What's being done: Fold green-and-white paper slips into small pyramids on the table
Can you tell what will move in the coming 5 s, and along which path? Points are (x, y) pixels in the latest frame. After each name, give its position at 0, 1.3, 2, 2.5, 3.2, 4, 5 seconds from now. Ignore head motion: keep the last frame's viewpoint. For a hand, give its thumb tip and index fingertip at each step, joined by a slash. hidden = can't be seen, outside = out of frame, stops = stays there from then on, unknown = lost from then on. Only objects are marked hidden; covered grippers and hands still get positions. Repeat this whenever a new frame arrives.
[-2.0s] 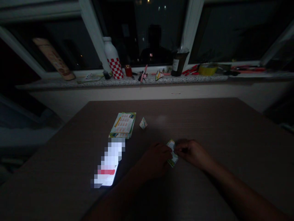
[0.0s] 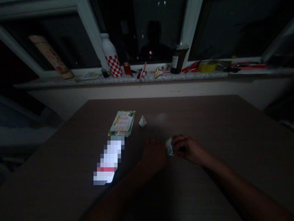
left hand: (166, 150)/(163, 150) (162, 144)/(160, 144) (162, 144)/(161, 143) (162, 144)/(161, 143) (162, 143)/(161, 144) (166, 145)/(160, 143) (169, 149)/(160, 144)
right hand: (174, 152)/(173, 155) (171, 151)/(168, 138) (171, 148)/(167, 140) (170, 150)/(166, 144) (172, 151)/(164, 142) stops

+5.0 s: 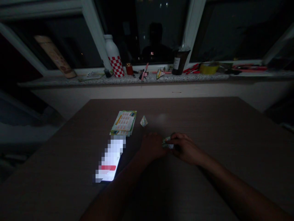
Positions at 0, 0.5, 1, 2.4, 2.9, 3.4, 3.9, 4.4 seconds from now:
left hand: (170, 149)/(161, 144) (158, 145)/(155, 143) (159, 141)/(157, 142) (169, 150)/(159, 141) (166, 150)/(167, 141) (168, 150)/(166, 144) (169, 144)/(169, 145) (170, 147)/(170, 147)
right hand: (173, 150)/(165, 143) (172, 150)/(165, 143) (171, 150)/(166, 142) (174, 151)/(167, 141) (173, 152)/(168, 141) (171, 148)/(168, 145) (175, 146)/(173, 146) (176, 150)/(172, 150)

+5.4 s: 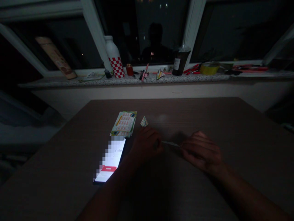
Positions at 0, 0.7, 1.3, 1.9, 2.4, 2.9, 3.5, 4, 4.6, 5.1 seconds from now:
green-and-white folded paper slip: (170, 144) (173, 147) (172, 153) (171, 153) (170, 153) (170, 152) (172, 153) (173, 152) (171, 146) (169, 142)
left hand: (161, 143)/(161, 143) (170, 145)/(172, 145) (166, 155)/(172, 150) (169, 161)/(172, 151) (168, 161)/(172, 151) (164, 153)/(167, 153) (170, 160)/(171, 151) (170, 154)/(170, 154) (168, 148)/(170, 147) (167, 150)/(169, 141)
right hand: (182, 150)/(181, 151) (179, 145)/(177, 137) (172, 150)/(169, 150) (172, 161)/(168, 153) (171, 161)/(168, 153) (174, 156)/(169, 155) (176, 159)/(169, 153) (178, 156)/(172, 154) (177, 148)/(174, 147) (179, 149)/(176, 143)

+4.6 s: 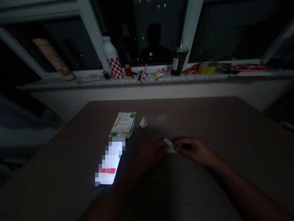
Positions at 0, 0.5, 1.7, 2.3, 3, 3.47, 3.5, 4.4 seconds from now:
left hand: (167, 149)/(169, 147) (166, 151)/(168, 141) (169, 148)/(170, 147) (170, 149)/(168, 146) (171, 149)/(170, 145) (170, 151)/(170, 145) (170, 151)/(170, 145) (171, 147)/(163, 133)
right hand: (176, 149)/(173, 147) (178, 149)/(175, 144) (177, 149)/(175, 147) (176, 148)/(176, 145) (176, 148)/(176, 142) (174, 148)/(175, 147) stops

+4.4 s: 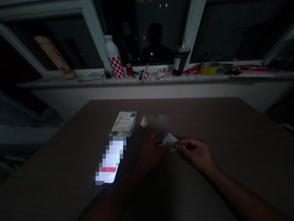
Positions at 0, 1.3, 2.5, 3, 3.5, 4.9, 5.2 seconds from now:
green-and-white folded paper slip: (170, 141) (171, 143) (170, 151) (169, 149) (169, 149) (170, 145) (169, 147)
left hand: (172, 146)/(165, 133) (173, 148)/(167, 134) (170, 144)/(169, 146) (169, 148)/(169, 143) (168, 149)/(168, 147) (173, 148)/(173, 153) (173, 148)/(172, 154)
right hand: (175, 145)/(177, 145) (174, 147)/(176, 133) (172, 147)/(171, 146) (172, 146)/(171, 147) (172, 148)/(171, 150) (176, 147)/(178, 149) (181, 142)/(182, 143)

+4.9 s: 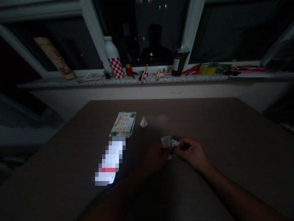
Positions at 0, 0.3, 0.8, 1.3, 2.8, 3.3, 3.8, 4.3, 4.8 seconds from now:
green-and-white folded paper slip: (169, 145) (168, 147) (168, 146) (173, 152) (175, 148) (176, 146) stops
left hand: (172, 148)/(172, 153) (172, 149)/(171, 154) (170, 142)/(171, 147) (175, 149)/(175, 153) (172, 146)/(169, 148) (165, 139)/(169, 143) (167, 143)/(168, 139) (169, 143)/(169, 144) (167, 144)/(168, 148)
right hand: (175, 147)/(178, 150) (180, 142)/(181, 143) (174, 144)/(174, 147) (174, 144)/(173, 147) (175, 145)/(173, 145) (176, 144)/(174, 144) (176, 144)/(175, 144) (176, 144)/(177, 147) (175, 146)/(176, 147)

